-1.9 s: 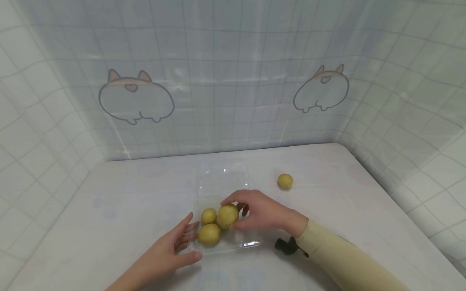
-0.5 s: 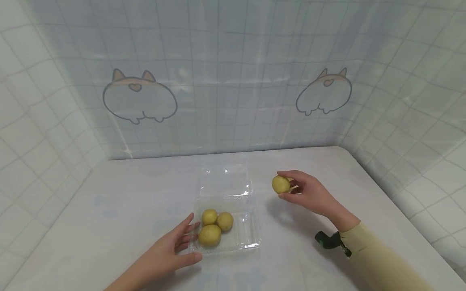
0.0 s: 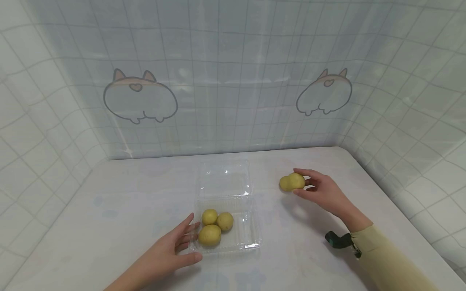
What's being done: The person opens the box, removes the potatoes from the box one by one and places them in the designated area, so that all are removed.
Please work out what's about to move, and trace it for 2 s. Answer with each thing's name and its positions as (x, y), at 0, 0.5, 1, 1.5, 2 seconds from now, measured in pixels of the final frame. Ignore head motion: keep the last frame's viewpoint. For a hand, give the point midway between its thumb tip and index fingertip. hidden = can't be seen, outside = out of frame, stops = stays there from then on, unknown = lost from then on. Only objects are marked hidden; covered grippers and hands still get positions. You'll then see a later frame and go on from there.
round yellow potato: (296, 182) (307, 181) (315, 179) (319, 179) (320, 181)
right hand: (289, 183) (301, 181) (308, 179) (313, 180) (314, 182)

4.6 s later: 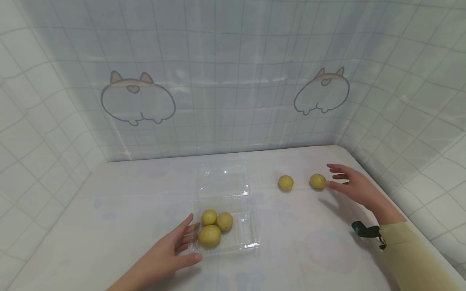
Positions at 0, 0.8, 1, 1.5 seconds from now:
right hand: (322, 175) (295, 177) (286, 179) (267, 187)

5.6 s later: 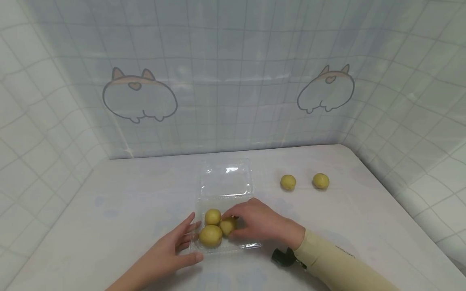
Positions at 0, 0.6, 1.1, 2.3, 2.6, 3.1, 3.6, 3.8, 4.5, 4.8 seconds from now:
round yellow potato: (228, 226) (229, 226) (228, 222) (240, 206) (250, 200) (265, 197) (277, 203) (278, 206) (280, 214) (280, 214)
right hand: (220, 230) (220, 229) (219, 224) (233, 209) (244, 204) (258, 201) (269, 207) (272, 210) (275, 217) (274, 217)

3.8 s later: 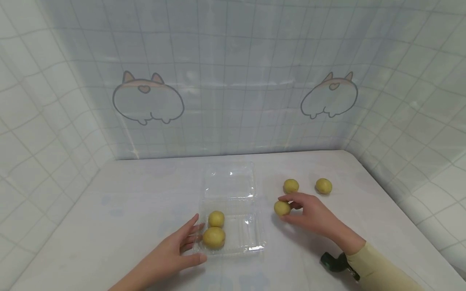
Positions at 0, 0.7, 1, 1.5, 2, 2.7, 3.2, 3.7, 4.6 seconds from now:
right hand: (275, 212) (278, 219) (277, 220) (276, 220) (277, 219) (276, 218) (276, 217) (278, 215) (277, 202)

